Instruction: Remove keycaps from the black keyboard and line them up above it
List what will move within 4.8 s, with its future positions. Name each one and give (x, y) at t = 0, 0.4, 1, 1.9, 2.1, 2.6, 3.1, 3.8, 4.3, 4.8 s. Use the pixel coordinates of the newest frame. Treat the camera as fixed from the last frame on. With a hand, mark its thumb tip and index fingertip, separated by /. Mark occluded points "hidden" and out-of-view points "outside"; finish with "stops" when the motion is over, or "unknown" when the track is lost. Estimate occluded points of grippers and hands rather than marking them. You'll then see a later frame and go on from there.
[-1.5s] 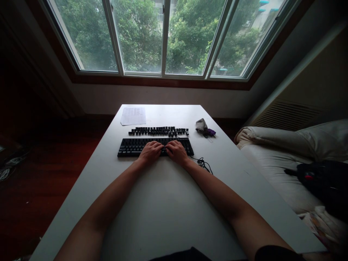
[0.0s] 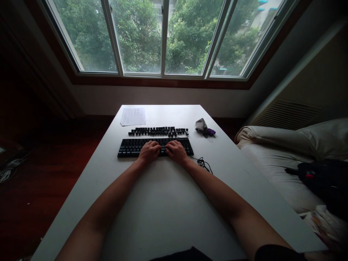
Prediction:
small black keycap: hidden (167, 150) (169, 133) (167, 132) (168, 132) (167, 133) (167, 133) (171, 134) stops
right hand: (167, 149)/(166, 148) (167, 149)/(166, 148) (171, 136)/(170, 134) (169, 134)/(169, 135) (170, 134)/(169, 135) (169, 136)/(168, 135) (169, 136)/(168, 136) (170, 141)/(170, 140) (172, 145)/(172, 142) (173, 145)/(171, 141)

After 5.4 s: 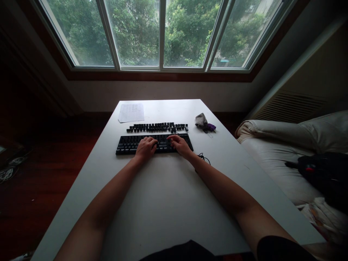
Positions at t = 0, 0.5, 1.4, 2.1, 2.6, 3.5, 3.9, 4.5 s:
right hand: (172, 142)/(168, 139) (182, 134)/(179, 132) (181, 143)/(179, 141) (180, 141)/(180, 142) (179, 139)/(179, 139) stops

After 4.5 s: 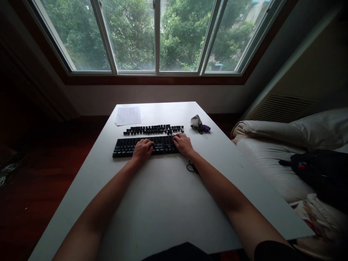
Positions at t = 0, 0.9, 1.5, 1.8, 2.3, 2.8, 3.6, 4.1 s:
small black keycap: hidden (175, 137) (175, 137) (173, 134) (168, 131) (167, 132) (170, 133) (170, 133)
right hand: (174, 141)/(174, 141) (178, 141)/(174, 141) (176, 140)/(174, 140) (173, 135)/(174, 136) (168, 134)/(169, 132) (167, 134)/(168, 132) (182, 143)/(180, 142) (180, 146)/(179, 144)

